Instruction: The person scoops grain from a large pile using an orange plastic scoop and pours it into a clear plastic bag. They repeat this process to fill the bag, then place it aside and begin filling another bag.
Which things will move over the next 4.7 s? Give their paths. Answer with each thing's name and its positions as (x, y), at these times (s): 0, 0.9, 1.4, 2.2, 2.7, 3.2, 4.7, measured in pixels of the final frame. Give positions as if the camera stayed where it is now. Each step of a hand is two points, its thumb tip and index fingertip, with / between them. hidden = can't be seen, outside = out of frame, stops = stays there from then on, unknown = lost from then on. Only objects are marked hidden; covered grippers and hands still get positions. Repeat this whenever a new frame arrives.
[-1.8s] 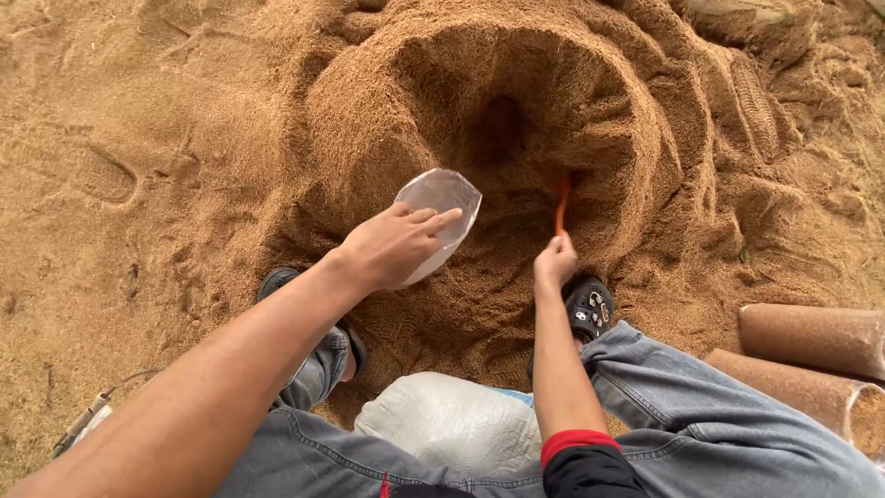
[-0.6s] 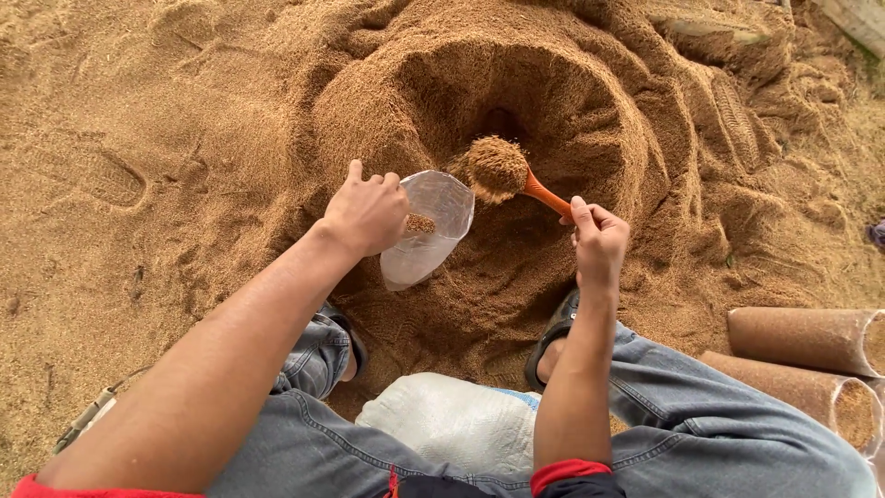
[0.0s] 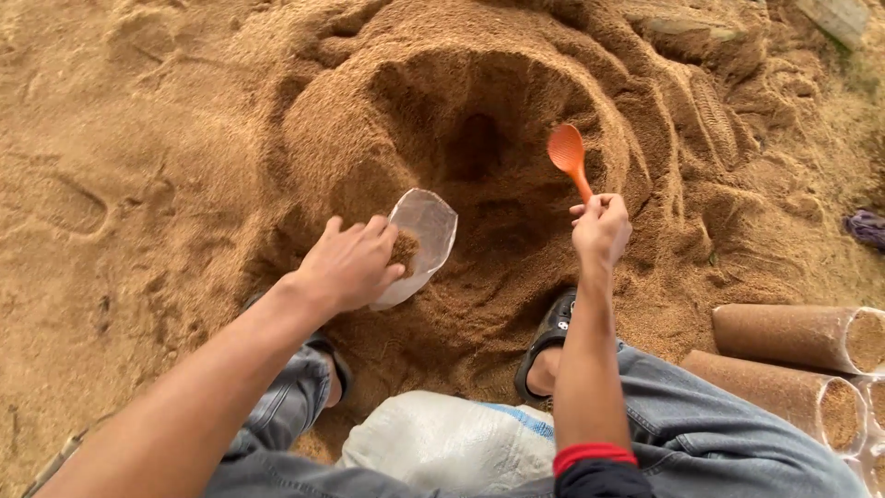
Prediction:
orange plastic scoop: (573, 160) (614, 157) (575, 165) (543, 167) (542, 208) (514, 234) (507, 264)
left hand: (401, 268)/(391, 234) (404, 270)/(395, 238) (403, 272)/(392, 240) (412, 269)/(395, 235) (413, 258)/(384, 259) (398, 254)/(392, 239) (386, 276)/(388, 249)
right hand: (600, 197)/(587, 201) (603, 195)/(612, 183) (564, 201)/(569, 189) (551, 210)/(548, 197) (546, 245)/(549, 236) (535, 253)/(525, 259) (524, 287)/(523, 289)

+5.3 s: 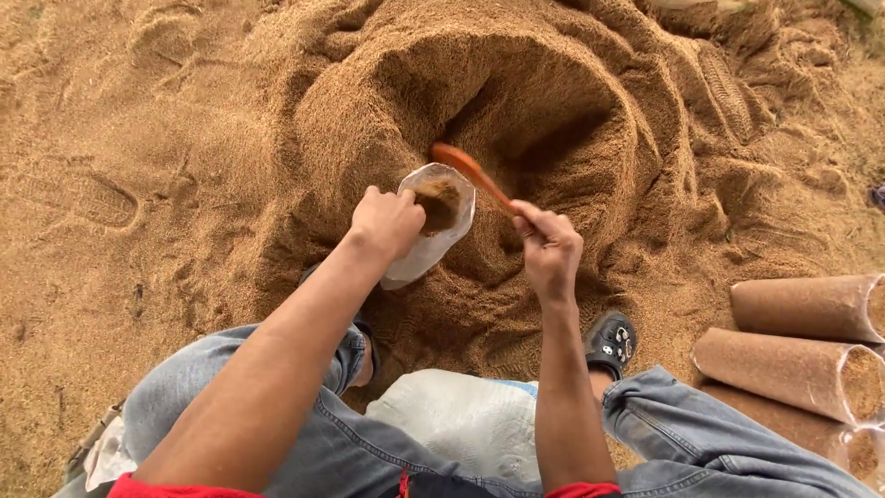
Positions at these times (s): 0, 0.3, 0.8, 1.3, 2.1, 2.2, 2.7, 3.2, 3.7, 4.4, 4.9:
orange plastic scoop: (473, 174) (551, 219) (512, 264) (509, 201) (504, 244) (504, 251) (500, 239) (490, 167) (486, 247) (504, 227) (489, 163)
right hand: (522, 215)/(519, 202) (554, 259)/(554, 247) (517, 279)/(516, 277) (541, 223)/(526, 231) (507, 279)/(507, 265) (521, 275)/(515, 269) (524, 251)/(512, 257) (534, 216)/(523, 206) (499, 275)/(492, 268) (529, 247)/(515, 250) (529, 214)/(521, 204)

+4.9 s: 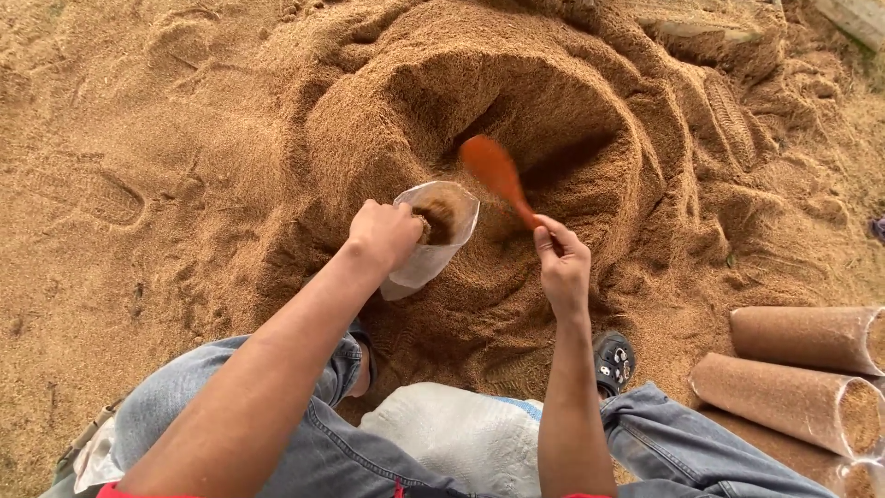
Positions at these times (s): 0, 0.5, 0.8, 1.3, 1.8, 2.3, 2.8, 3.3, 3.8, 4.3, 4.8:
orange plastic scoop: (499, 178) (494, 284) (524, 234) (497, 192) (509, 206) (520, 217) (502, 184) (510, 173) (530, 200) (528, 215) (508, 222)
clear plastic bag: (433, 237) (432, 238) (431, 238) (432, 236) (431, 237) (429, 237) (431, 234) (427, 244) (422, 221) (424, 229) (424, 229)
left hand: (398, 240)/(404, 241) (400, 246)/(402, 244) (395, 248)/(404, 247) (400, 252)/(406, 240) (397, 252)/(404, 239) (395, 252)/(402, 242) (414, 241)/(423, 226) (422, 266)/(404, 237) (397, 215)/(384, 211) (385, 123)/(398, 144) (421, 128)/(419, 137)
right hand: (537, 231)/(528, 221) (496, 300)/(495, 299) (547, 258)/(538, 266) (536, 237)/(526, 231) (478, 305)/(480, 300) (544, 239)/(529, 240) (532, 246)/(526, 227) (531, 227)/(523, 214) (534, 244)/(534, 239) (528, 248)/(529, 247) (518, 240)/(517, 241)

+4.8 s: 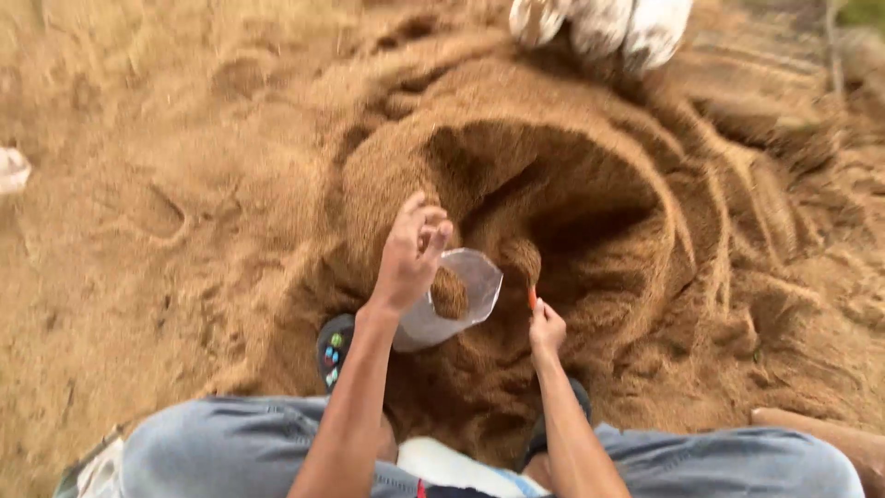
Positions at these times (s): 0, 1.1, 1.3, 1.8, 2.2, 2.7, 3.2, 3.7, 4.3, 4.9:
orange plastic scoop: (530, 281) (537, 248) (560, 303) (517, 311) (531, 278) (540, 281) (501, 314) (518, 270) (552, 245) (489, 327)
clear plastic bag: (448, 299) (457, 298) (459, 297) (443, 298) (443, 306) (428, 299) (439, 303) (434, 296) (429, 296) (442, 309)
left hand: (453, 220)/(450, 218) (445, 280)/(444, 267) (456, 288)/(452, 275) (415, 321)/(432, 268) (418, 344)/(427, 279) (386, 295)/(405, 273) (395, 308)/(429, 278) (396, 313)/(419, 261) (390, 311)/(413, 257) (412, 333)/(415, 277)
right hand: (536, 302)/(536, 302) (553, 303)/(550, 282) (560, 339)/(564, 331) (533, 330)/(528, 340) (557, 303)/(545, 326) (547, 322)/(542, 314) (516, 338)/(507, 342) (546, 298)/(530, 310) (563, 299)/(558, 288) (496, 340)/(484, 340)

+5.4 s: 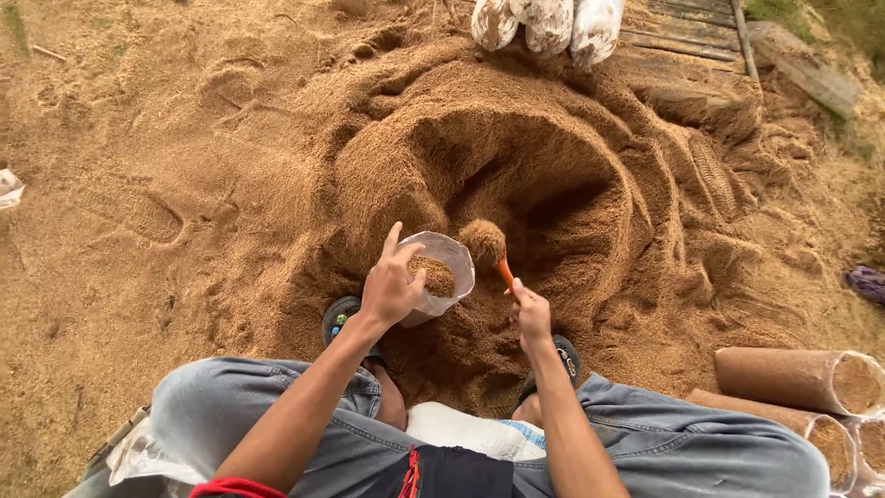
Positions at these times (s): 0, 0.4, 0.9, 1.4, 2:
orange plastic scoop: (499, 261) (491, 261) (462, 196) (439, 173) (505, 266)
left hand: (420, 276)/(424, 253) (413, 272)/(412, 274) (406, 237)/(403, 247) (443, 245)/(403, 261) (457, 266)/(428, 265)
right hand: (516, 279)/(504, 295) (517, 278)/(517, 308) (492, 211)/(489, 212) (461, 200)/(455, 188) (518, 300)/(515, 287)

